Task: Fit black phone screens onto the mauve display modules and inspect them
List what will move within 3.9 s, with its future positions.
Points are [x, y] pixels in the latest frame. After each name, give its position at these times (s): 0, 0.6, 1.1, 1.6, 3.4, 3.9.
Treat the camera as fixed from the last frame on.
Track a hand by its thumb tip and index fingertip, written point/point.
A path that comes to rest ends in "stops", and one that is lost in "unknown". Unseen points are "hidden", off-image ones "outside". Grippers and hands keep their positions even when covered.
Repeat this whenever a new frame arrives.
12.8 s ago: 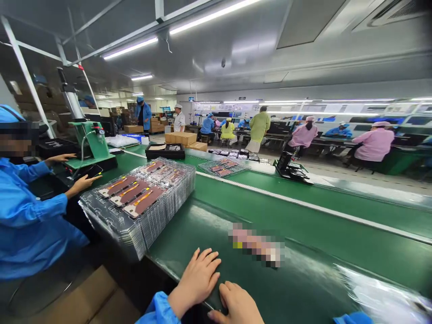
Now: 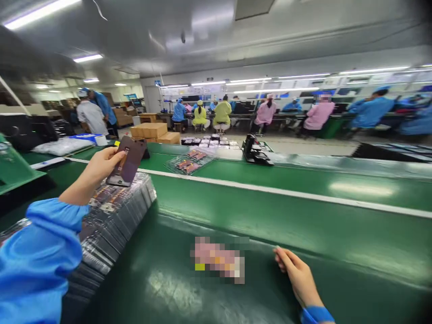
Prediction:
mauve display module: hidden [251, 286] [265, 255] [271, 252] [238, 295] [241, 304]
right hand: [277, 250]/[277, 256] [269, 256]/[256, 259] [289, 248]/[275, 249] [300, 250]/[283, 245] [256, 268]/[255, 274] [254, 268]/[249, 265]

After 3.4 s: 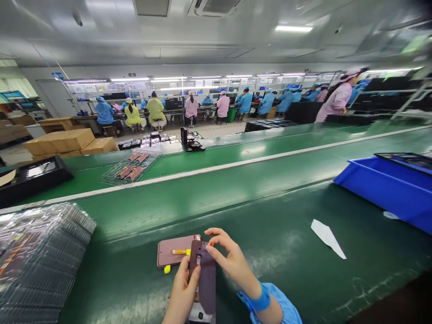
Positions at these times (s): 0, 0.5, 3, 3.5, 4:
mauve display module: [203, 281] [207, 286] hidden hidden [182, 269]
left hand: [200, 265]/[199, 257] [205, 274]/[206, 261] unknown
right hand: [208, 247]/[209, 252] [207, 247]/[204, 247] [279, 197]/[277, 201] [276, 197]/[277, 198] [262, 200]/[264, 196]

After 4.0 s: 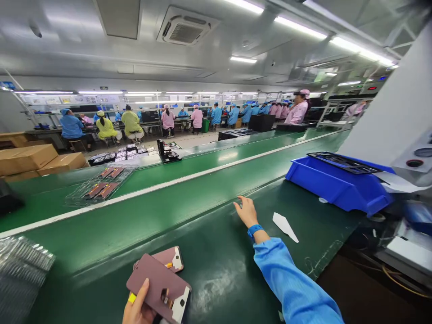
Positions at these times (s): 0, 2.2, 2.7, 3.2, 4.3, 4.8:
mauve display module: [159, 288] outside stops
mauve display module: hidden outside [180, 306] [180, 307] [169, 309] [146, 290]
clear protective film: hidden hidden hidden hidden [160, 315] [234, 270]
left hand: [151, 278]/[148, 272] outside [175, 306]/[185, 303] [176, 298]/[185, 289] [164, 285]/[169, 303] [134, 276]/[134, 273]

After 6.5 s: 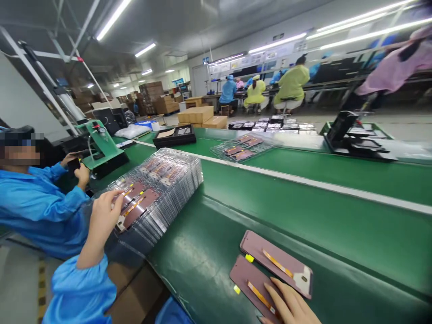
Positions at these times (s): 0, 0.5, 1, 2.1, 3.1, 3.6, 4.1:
mauve display module: [128, 198] [123, 198] [247, 274] outside [282, 268] hidden hidden
clear protective film: hidden hidden hidden hidden [279, 294] outside outside
left hand: [122, 197]/[124, 193] [124, 189]/[120, 189] [240, 258]/[245, 260] [309, 312]/[298, 317] [272, 248]/[262, 254] unknown

